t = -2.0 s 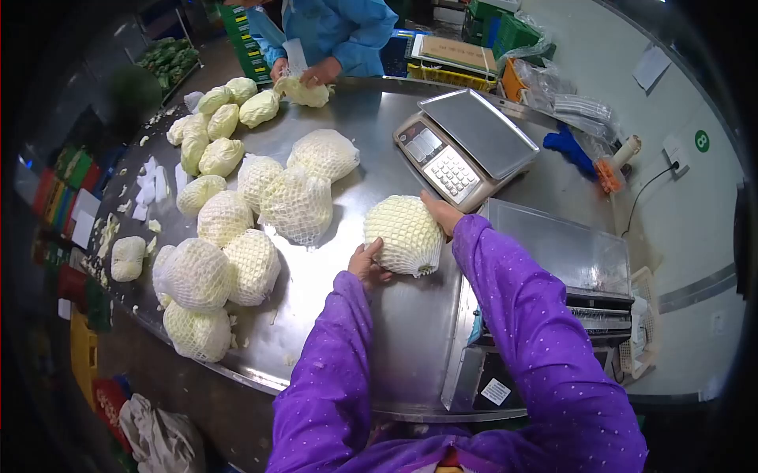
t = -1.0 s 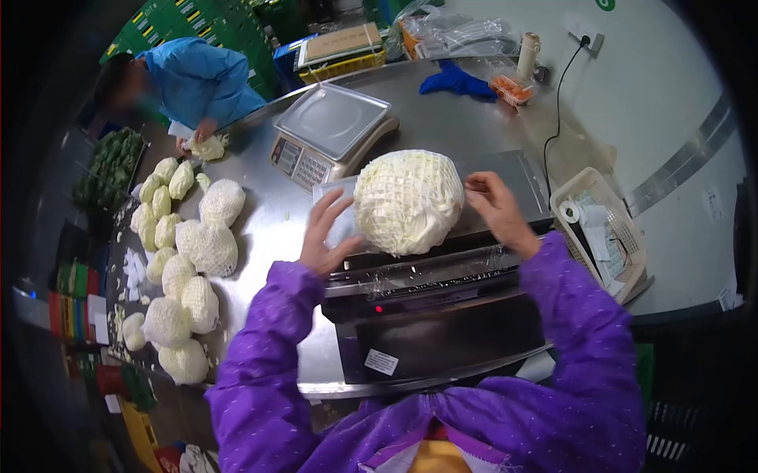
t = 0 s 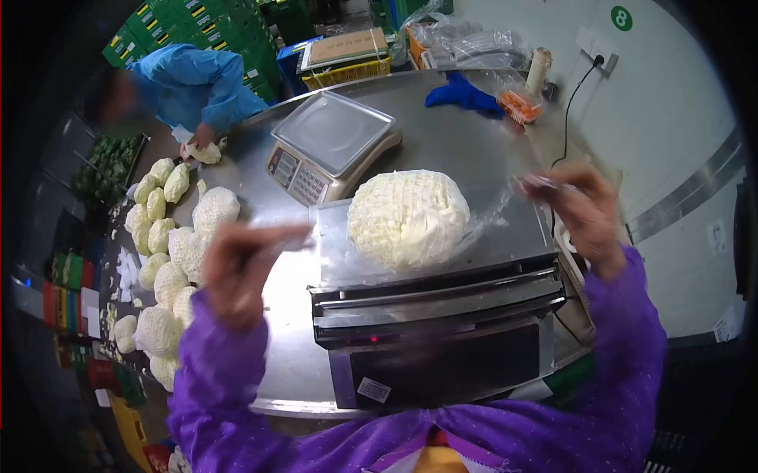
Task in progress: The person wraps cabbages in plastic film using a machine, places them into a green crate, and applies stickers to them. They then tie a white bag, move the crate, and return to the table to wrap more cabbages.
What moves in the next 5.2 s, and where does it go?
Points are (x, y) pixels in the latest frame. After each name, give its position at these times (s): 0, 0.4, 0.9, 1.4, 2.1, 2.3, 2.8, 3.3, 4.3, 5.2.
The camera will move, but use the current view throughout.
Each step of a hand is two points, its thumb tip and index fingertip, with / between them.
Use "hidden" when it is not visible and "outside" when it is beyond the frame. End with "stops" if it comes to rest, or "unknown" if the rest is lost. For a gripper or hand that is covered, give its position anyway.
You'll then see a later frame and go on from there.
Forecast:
large cabbage in white foam net: (407, 219) (414, 219) (420, 293) (432, 392) (438, 408) (438, 400) (433, 400) (412, 449) outside outside
clear plastic wrapping film: (432, 242) (419, 233) (423, 290) (441, 356) (444, 370) (437, 364) (426, 356) (412, 409) hidden hidden
left hand: (276, 246)/(275, 234) (373, 248)/(369, 197) (381, 329)/(375, 272) (380, 389)/(398, 393) (365, 411)/(366, 413) (354, 392)/(357, 399) (386, 380)/(390, 373) (389, 402)/(412, 399) outside (588, 472)/(607, 464)
right hand: (557, 211)/(549, 186) (466, 205)/(449, 179) (477, 321)/(467, 264) (493, 359)/(475, 369) (521, 383)/(515, 397) (519, 360)/(516, 370) (472, 368)/(463, 376) (487, 406)/(472, 400) outside outside

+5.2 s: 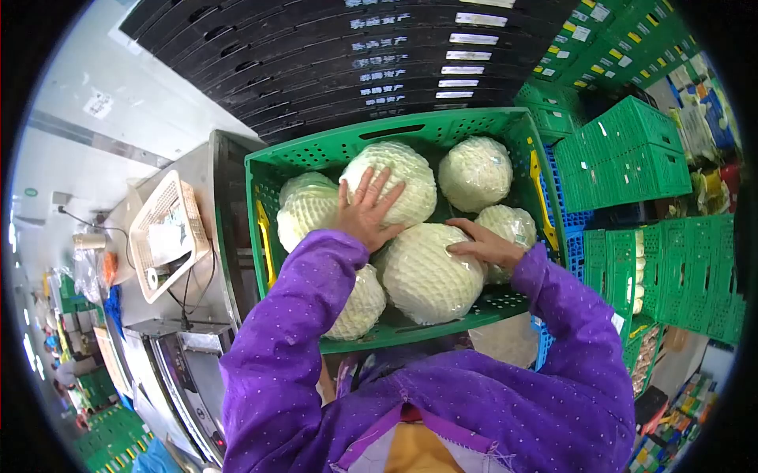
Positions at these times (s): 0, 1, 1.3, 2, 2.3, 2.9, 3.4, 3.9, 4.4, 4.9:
sheet of green and white stickers: (173, 231) (173, 231) (173, 231) (198, 224) (213, 218) (221, 232) (241, 270) (257, 277) (266, 281) (267, 293)
left hand: (403, 227)/(400, 184) (165, 255)/(155, 255) (145, 245)/(140, 255) (163, 301)/(153, 295) (183, 312)/(169, 297) (196, 301)/(177, 271) (176, 310)/(164, 301) (176, 300)/(183, 291) (206, 286)/(213, 283) (217, 262)/(227, 272)
right hand: (453, 249)/(448, 228) (383, 258)/(374, 239) (354, 274)/(353, 256) (159, 237)/(158, 241) (189, 263)/(189, 262) (193, 296)/(182, 273) (208, 308)/(199, 295) (212, 295)/(221, 294) (204, 275)/(204, 265) (228, 290)/(219, 286)

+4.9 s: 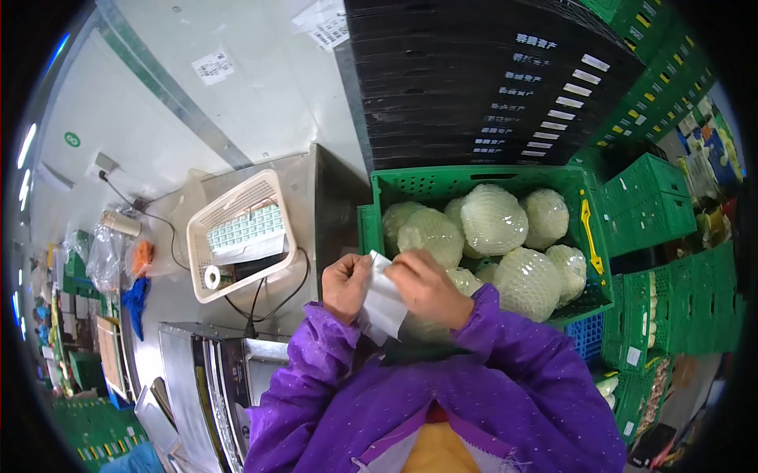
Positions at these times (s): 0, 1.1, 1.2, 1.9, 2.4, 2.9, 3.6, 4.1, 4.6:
sheet of green and white stickers: (383, 302) (373, 286) (379, 287) (406, 293) (414, 304) (412, 331) (253, 260) (271, 257) (300, 252)
green plastic crate with yellow latches: (488, 251) (488, 251) (488, 251) (488, 251) (488, 251) (488, 251) (488, 251) (488, 251) (503, 257)
left hand: (367, 258)/(371, 270) (358, 251)/(363, 262) (364, 251)/(368, 261) (394, 255)/(398, 266) (391, 274)/(393, 281) (395, 303)/(394, 309) (230, 261)/(226, 265) (278, 227)/(270, 226) (380, 248)/(375, 254)
right hand: (400, 279)/(394, 274) (523, 208)/(523, 208) (520, 207)/(522, 205) (553, 269)/(555, 258) (464, 300)/(459, 285) (445, 324)/(448, 319) (476, 307)/(478, 300) (564, 302)/(562, 296) (598, 243)/(599, 240)

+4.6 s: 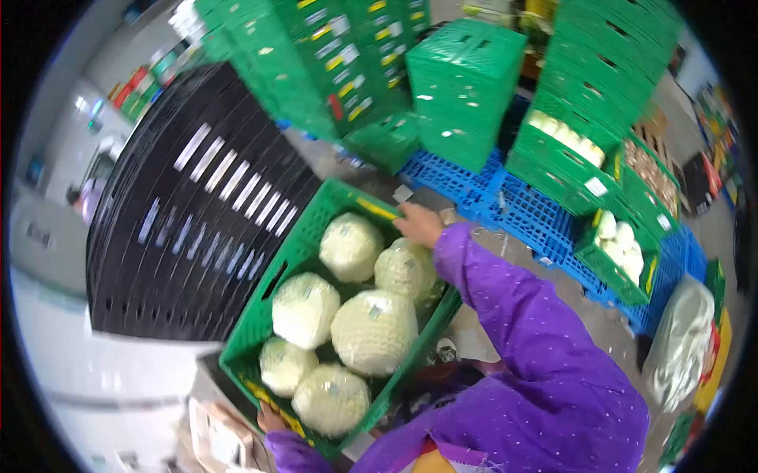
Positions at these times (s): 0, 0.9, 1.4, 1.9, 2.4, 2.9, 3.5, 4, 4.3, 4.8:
large cabbage in white foam net: (374, 332) (573, 330) (657, 300) (654, 270) (646, 259) (649, 260) (649, 260) hidden hidden hidden
green plastic crate with yellow latches: (343, 319) (562, 290) (667, 259) (667, 243) (654, 247) (666, 244) (703, 252) hidden hidden hidden
left hand: (261, 402)/(269, 402) (473, 293)/(473, 299) (622, 216)/(618, 220) (626, 202)/(625, 206) (606, 198)/(596, 193) (616, 197)/(608, 191) (707, 226)/(706, 227) unknown
right hand: (396, 221)/(400, 212) (624, 266)/(620, 267) (695, 312)/(691, 317) (678, 288)/(675, 292) (673, 266)/(673, 270) (675, 267)/(676, 270) (612, 386)/(608, 389) unknown

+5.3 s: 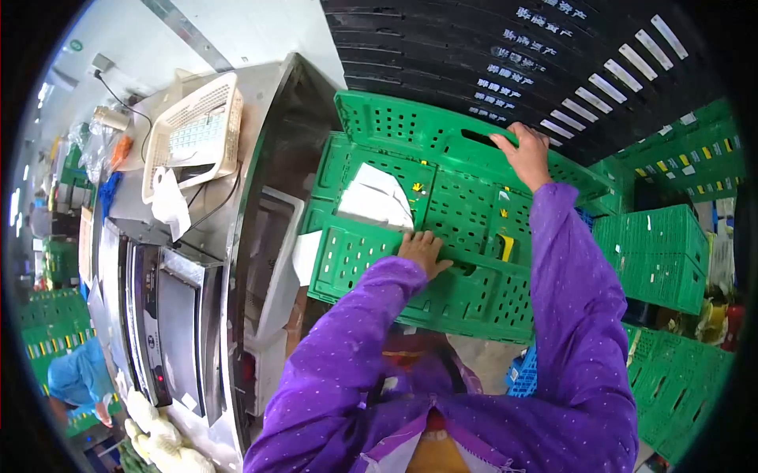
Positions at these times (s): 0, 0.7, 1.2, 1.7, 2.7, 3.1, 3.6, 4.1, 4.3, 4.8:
green folding plastic crate: (450, 219) (459, 242) (458, 249) (464, 235) stops
knotted white bag: (365, 207) (355, 222) (359, 226) (359, 228) (346, 235) (362, 252) (360, 234) (367, 225) (367, 232) (382, 213)
left hand: (449, 260)/(441, 240) (401, 264)/(400, 246) (395, 253)/(385, 245) (374, 254)/(364, 250) (346, 218)/(339, 221) (369, 229)/(363, 230) (364, 239)/(367, 231) (363, 245)/(365, 227) (355, 240)/(357, 225) (356, 243)/(361, 232)
right hand: (497, 138)/(511, 133) (485, 262)/(483, 252) (535, 282)/(543, 282) (387, 256)/(386, 230) (363, 230)/(364, 219) (377, 240)/(383, 234) (378, 242)/(386, 236) (395, 233)/(399, 225) (376, 223)/(382, 216) (386, 243)/(396, 253)

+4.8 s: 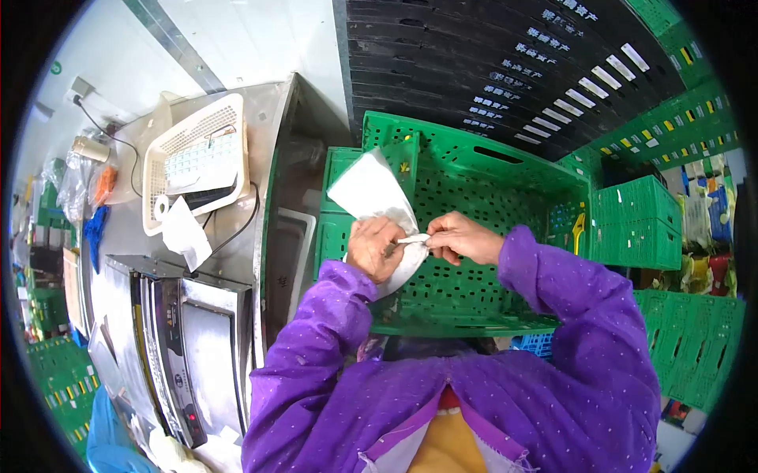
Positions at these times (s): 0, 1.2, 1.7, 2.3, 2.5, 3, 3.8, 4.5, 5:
knotted white bag: (385, 219) (362, 233) (359, 240) (363, 239) (361, 234) (358, 188) (353, 457) outside outside
left hand: (399, 246)/(404, 236) (361, 243)/(357, 235) (351, 231)/(347, 226) (351, 230)/(348, 223) (332, 217)/(333, 212) (290, 227)/(293, 224) outside outside outside
right hand: (427, 243)/(435, 250) (402, 234)/(400, 229) (403, 221)/(403, 221) (397, 208)/(394, 209) (410, 209)/(407, 207) (426, 193)/(423, 195) (375, 417)/(352, 415) outside outside

